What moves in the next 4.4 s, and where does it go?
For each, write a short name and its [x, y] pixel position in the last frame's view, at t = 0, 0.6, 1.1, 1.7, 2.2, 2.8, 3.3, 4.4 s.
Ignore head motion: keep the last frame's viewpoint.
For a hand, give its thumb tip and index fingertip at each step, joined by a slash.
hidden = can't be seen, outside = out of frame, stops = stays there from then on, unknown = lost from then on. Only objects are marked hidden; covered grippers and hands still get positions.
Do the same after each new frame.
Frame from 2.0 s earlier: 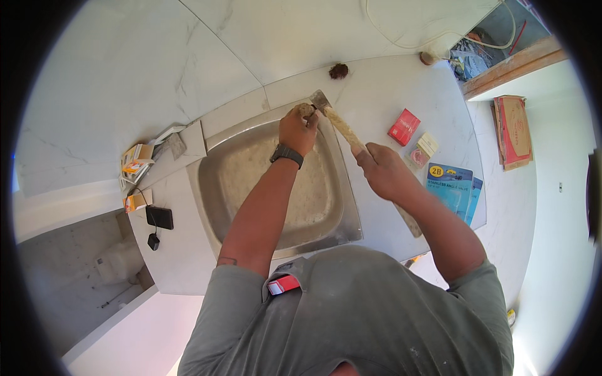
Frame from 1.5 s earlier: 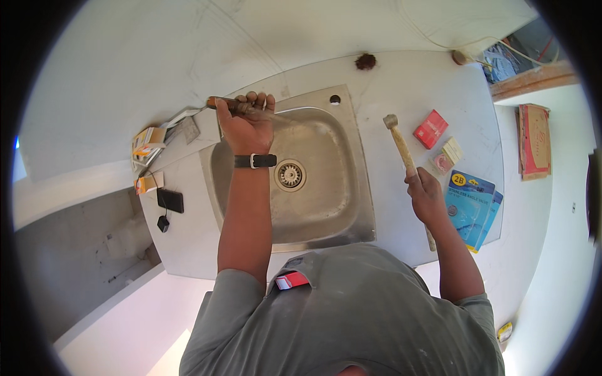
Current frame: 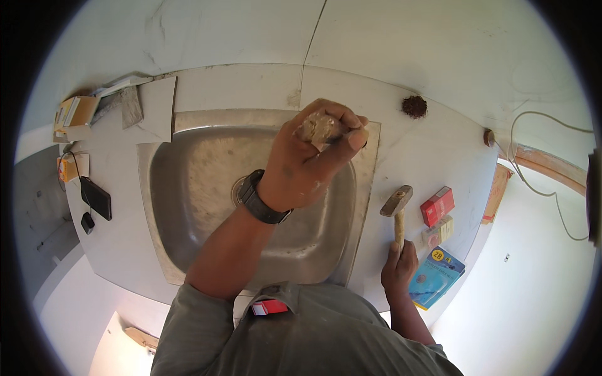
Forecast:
wooden-handled hammer: [399, 224] [405, 227] [422, 215] [429, 203] outside hidden hidden [446, 93]
orange and black handled screwdriver: [325, 131] [327, 97] [322, 108] [314, 102] [342, 107] [366, 116] [331, 98] [344, 98]
left hand: [356, 140]/[356, 125] [375, 99]/[353, 112] [364, 98]/[348, 117] [359, 98]/[342, 114] [382, 116]/[363, 128] [405, 129]/[380, 138] [371, 101]/[352, 114] [383, 101]/[364, 118]
right hand: [394, 243]/[397, 246] [398, 244]/[400, 252] [410, 237]/[417, 239] [416, 231]/[423, 233] [533, 215]/[545, 146] [542, 313]/[556, 203] unknown

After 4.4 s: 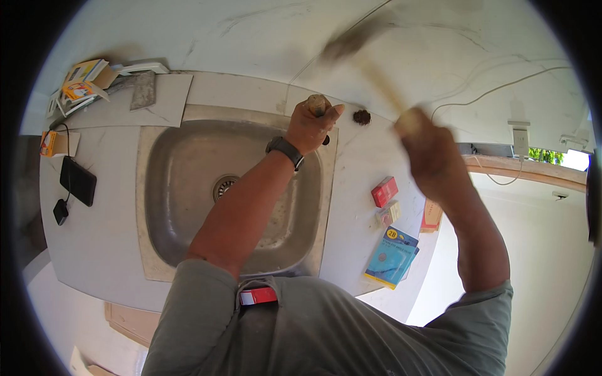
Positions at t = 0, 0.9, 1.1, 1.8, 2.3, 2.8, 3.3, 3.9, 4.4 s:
wooden-handled hammer: [383, 85] [370, 119] [390, 73] [374, 120] [386, 134] [371, 129] [407, 106] [428, 153] [358, 201]
orange and black handled screwdriver: [318, 107] [322, 111] [323, 113] [321, 113] [322, 115] [329, 119] [330, 119] [335, 123] [320, 139]
left hand: [344, 109]/[330, 121] [345, 113]/[330, 124] [347, 115]/[332, 126] [345, 115]/[330, 126] [349, 117]/[332, 128] [352, 120]/[339, 128] [352, 123]/[336, 132] [355, 137]/[343, 136] [330, 149]/[336, 128]
right hand: [405, 109]/[407, 108] [388, 135]/[407, 135] [422, 126]/[431, 129] [396, 133]/[412, 129] [396, 153]/[408, 156] [394, 164]/[407, 165] [420, 155]/[425, 158] [414, 185]/[411, 196] [349, 217]/[355, 225]

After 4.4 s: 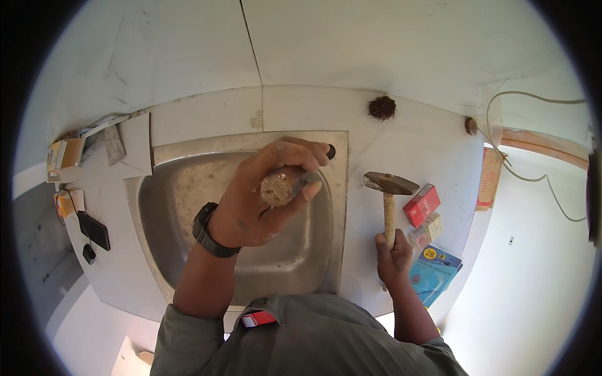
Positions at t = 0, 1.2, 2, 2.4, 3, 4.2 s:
wooden-handled hammer: [389, 214] [389, 203] [392, 195] [378, 250] [286, 278] [300, 276]
orange and black handled screwdriver: [292, 182] [317, 207] [310, 200] [297, 174] [297, 169] [307, 163]
left hand: [313, 191]/[316, 160] [323, 212]/[329, 190] [319, 204]/[323, 184] [319, 183]/[323, 167] [318, 173]/[321, 159] [323, 166]/[325, 154]
right hand: [376, 236]/[385, 244] [380, 226]/[386, 238] [386, 218]/[387, 231] [363, 273]/[370, 271] [294, 318]/[315, 303] [307, 315]/[325, 300]

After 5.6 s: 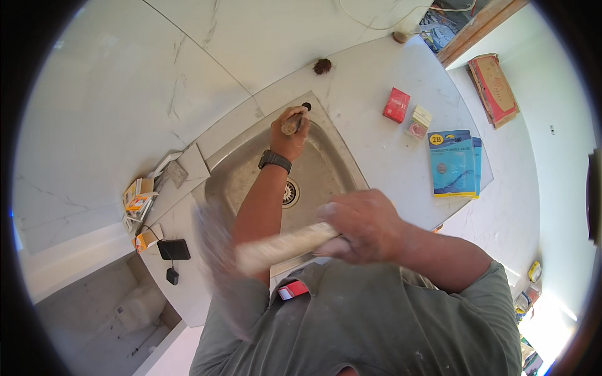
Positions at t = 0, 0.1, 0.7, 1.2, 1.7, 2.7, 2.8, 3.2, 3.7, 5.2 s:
wooden-handled hammer: [282, 247] [314, 157] [307, 157] [278, 190] [306, 230] [303, 144] [290, 158] [289, 163] [282, 230] [385, 153]
left hand: [307, 119]/[306, 113] [306, 116]/[305, 111] [310, 115]/[308, 110] [308, 116]/[307, 111] [309, 116]/[308, 112] [309, 116]/[307, 111] [309, 116]/[308, 111] [308, 114]/[307, 108] [309, 115]/[308, 110] [314, 133]/[290, 109]
right hand: [319, 209]/[330, 195] [325, 191]/[341, 185] [329, 181]/[347, 181] [325, 200]/[334, 188] [328, 216]/[331, 192] [335, 178]/[346, 170] [333, 186]/[341, 175] [325, 186]/[339, 182] [329, 203]/[336, 184] [389, 170]/[398, 177]

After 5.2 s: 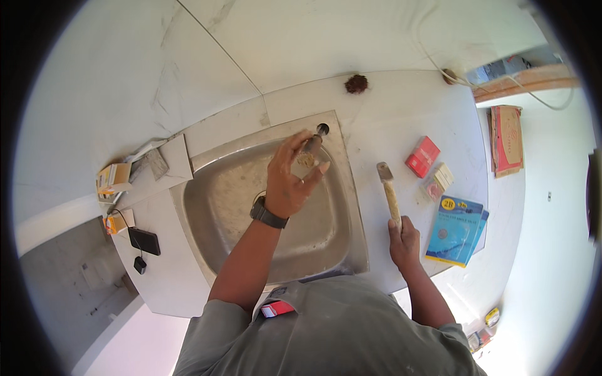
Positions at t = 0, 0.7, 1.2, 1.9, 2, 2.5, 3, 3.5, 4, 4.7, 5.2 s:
wooden-handled hammer: [391, 199] [395, 207] [401, 212] [403, 215] [403, 215] [402, 222] [397, 215] [389, 230] [382, 295] [395, 287] [409, 240]
orange and black handled screwdriver: [311, 148] [315, 159] [284, 126] [265, 106] [256, 112] [287, 93] [310, 81] [337, 308] [372, 321] [402, 292] hidden
left hand: [325, 167]/[305, 131] [327, 160]/[322, 139] [295, 133]/[279, 113] [247, 108]/[253, 110] [216, 110]/[225, 111] [260, 85]/[260, 88] [292, 79]/[301, 71] [366, 316]/[358, 310] [361, 327]/[360, 317] [384, 274]/[410, 263] [377, 279]/[404, 264]
right hand: [390, 219]/[396, 228] [392, 221]/[398, 233] [397, 223]/[400, 238] [399, 223]/[399, 239] [400, 223]/[398, 240] [401, 227]/[396, 242] [394, 228]/[395, 239] [383, 281]/[388, 275] [374, 335]/[379, 326] [388, 303]/[392, 295] [401, 250]/[403, 248]

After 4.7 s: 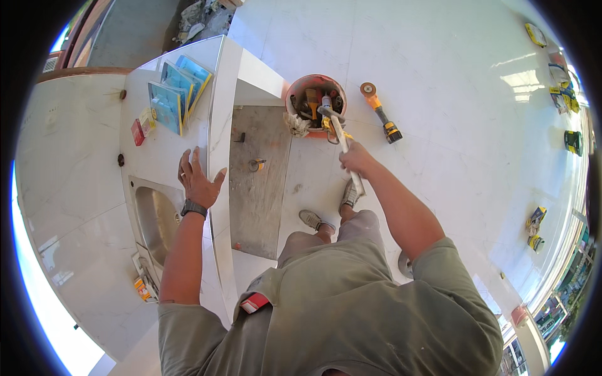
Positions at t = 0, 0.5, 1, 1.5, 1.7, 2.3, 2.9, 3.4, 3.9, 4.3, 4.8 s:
wooden-handled hammer: [342, 138] [322, 97] [314, 111] stops
yellow cordless angle grinder: [381, 114] [381, 114] [381, 114] [381, 114] [381, 114] [380, 113] [369, 127] [336, 114] [313, 115] [302, 115] [290, 111]
left hand: [219, 170]/[196, 148] [220, 180]/[197, 155] [218, 182]/[191, 159] [215, 186]/[190, 159] [212, 183]/[189, 158] [185, 205]/[150, 196] [202, 201]/[172, 183] [216, 184]/[193, 155] [220, 183]/[199, 155] [223, 180]/[203, 155] [227, 180]/[203, 153]
right hand: [340, 159]/[342, 148] [317, 113]/[320, 109] [319, 213]/[320, 213] [353, 201]/[357, 198] [350, 201]/[355, 200] [385, 135]/[394, 125] [376, 132]/[373, 137] [342, 127]/[351, 127] [310, 112]/[312, 112] [290, 122]/[309, 117] [282, 155]/[281, 140]

